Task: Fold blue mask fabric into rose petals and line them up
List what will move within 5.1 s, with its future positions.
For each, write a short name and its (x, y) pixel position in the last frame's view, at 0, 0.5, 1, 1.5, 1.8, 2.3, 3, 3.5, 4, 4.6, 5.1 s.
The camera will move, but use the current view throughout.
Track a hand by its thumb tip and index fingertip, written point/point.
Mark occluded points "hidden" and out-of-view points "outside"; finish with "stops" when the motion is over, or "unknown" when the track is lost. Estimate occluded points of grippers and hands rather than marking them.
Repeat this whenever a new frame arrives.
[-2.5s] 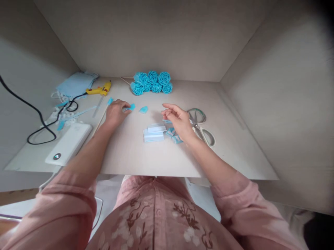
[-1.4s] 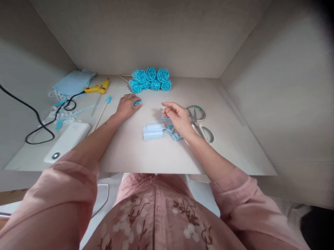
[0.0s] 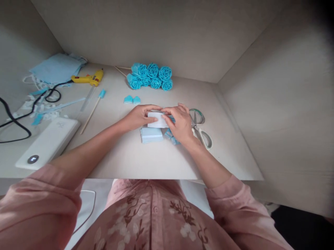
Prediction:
blue and white mask fabric piece: (157, 119) (153, 106) (156, 110) (157, 110) (157, 111) (164, 107) (154, 106) (154, 107) (154, 106) (158, 110) (157, 105)
left hand: (160, 121)/(163, 111) (156, 106)/(155, 102) (159, 111)/(159, 105) (162, 117)/(163, 103) (159, 116)/(163, 103) (163, 111)/(162, 109) (157, 108)/(155, 114) (157, 108)/(155, 116) (158, 108)/(155, 116) (161, 113)/(156, 121) (159, 110)/(154, 118)
right hand: (163, 115)/(160, 113) (166, 115)/(163, 107) (165, 114)/(164, 115) (165, 114)/(165, 116) (162, 115)/(166, 99) (164, 113)/(168, 98) unknown

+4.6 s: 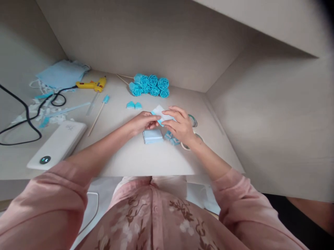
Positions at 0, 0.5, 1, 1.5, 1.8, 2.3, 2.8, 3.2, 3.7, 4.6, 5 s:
blue and white mask fabric piece: (161, 115) (159, 111) (159, 114) (162, 113) (163, 116) (165, 116) (165, 121) (164, 112) (165, 114) stops
right hand: (164, 123)/(161, 125) (162, 119)/(161, 121) (164, 119)/(164, 119) (164, 119)/(164, 108) (164, 119)/(163, 110) (165, 118)/(163, 111) (167, 116)/(164, 114) (165, 118)/(162, 111) (164, 119)/(163, 114) stops

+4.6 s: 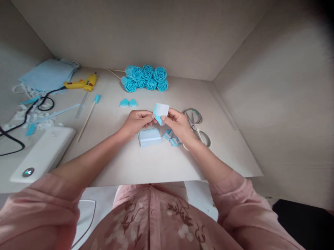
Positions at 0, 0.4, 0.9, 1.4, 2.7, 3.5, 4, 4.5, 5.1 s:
blue and white mask fabric piece: (161, 112) (161, 112) (160, 122) (160, 120) (157, 117) (159, 118) (159, 119) (161, 116) (162, 121)
left hand: (157, 117)/(156, 121) (158, 115)/(156, 122) (161, 121)/(155, 127) (160, 120)/(155, 127) (157, 113)/(155, 118) (160, 116)/(153, 122) (160, 116)/(155, 119) (158, 113)/(156, 121) (163, 120)/(157, 125)
right hand: (160, 117)/(158, 115) (161, 117)/(158, 114) (160, 117)/(159, 115) (160, 118)/(158, 110) (164, 112)/(161, 101) (160, 117)/(158, 108) (158, 119)/(155, 109) (162, 115)/(162, 101) (160, 116)/(159, 105)

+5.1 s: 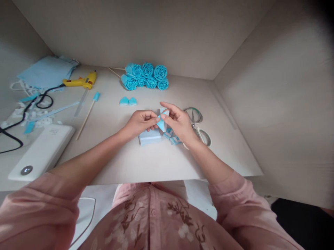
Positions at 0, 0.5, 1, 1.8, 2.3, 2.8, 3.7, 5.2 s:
blue and white mask fabric piece: (162, 120) (161, 117) (160, 116) (157, 111) (156, 110) (158, 111) (159, 118) (157, 115)
left hand: (163, 119)/(157, 123) (161, 116)/(156, 122) (160, 114)/(155, 119) (158, 111)/(151, 116) (160, 113)/(151, 118) (161, 115)/(153, 119) (162, 125)/(155, 126) (160, 117)/(154, 120)
right hand: (161, 115)/(160, 104) (160, 116)/(158, 104) (161, 115)/(160, 103) (164, 116)/(158, 106) (160, 117)/(159, 118) (160, 116)/(163, 118) (159, 117)/(160, 116) (161, 115)/(158, 104)

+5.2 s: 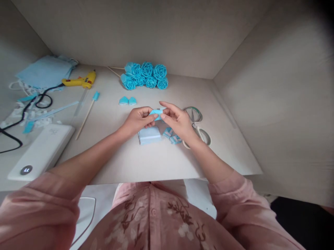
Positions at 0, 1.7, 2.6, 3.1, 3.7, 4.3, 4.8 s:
blue and white mask fabric piece: (157, 114) (149, 109) (149, 108) (149, 108) (160, 114) (173, 127) (167, 124)
white-handled scissors: (194, 124) (194, 124) (219, 134) (231, 136) stops
thin white tape roll: (193, 114) (193, 114) (193, 114) (193, 113) (202, 109) (183, 108) (179, 113)
left hand: (160, 116)/(154, 120) (151, 110)/(148, 112) (149, 110)/(148, 111) (150, 110)/(147, 112) (163, 115)/(159, 117) (170, 128)/(168, 131) (164, 126)/(161, 130)

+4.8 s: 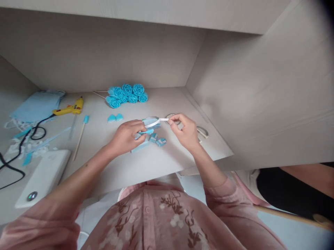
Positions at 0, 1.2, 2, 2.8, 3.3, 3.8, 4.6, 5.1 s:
blue and white mask fabric piece: (147, 131) (129, 123) (135, 136) (137, 135) (132, 128) (132, 128) (133, 131) (137, 138)
white-handled scissors: (199, 131) (200, 121) (154, 133) (153, 135) (154, 134) (163, 127) (162, 136) (158, 130)
thin white tape roll: (151, 122) (136, 115) (141, 123) (143, 125) (139, 121) (139, 119) (138, 117) (144, 125)
left hand: (145, 133)/(143, 137) (130, 124)/(127, 127) (136, 137)/(133, 138) (140, 136)/(135, 138) (137, 130)/(130, 132) (134, 130)/(130, 133) (134, 132)/(131, 133) (139, 138)/(135, 141)
right hand: (170, 121)/(169, 123) (205, 125)/(190, 121) (166, 127)/(146, 139) (159, 133)/(147, 143) (149, 140)/(147, 137) (170, 125)/(155, 133) (179, 131)/(153, 144) (171, 122)/(150, 137)

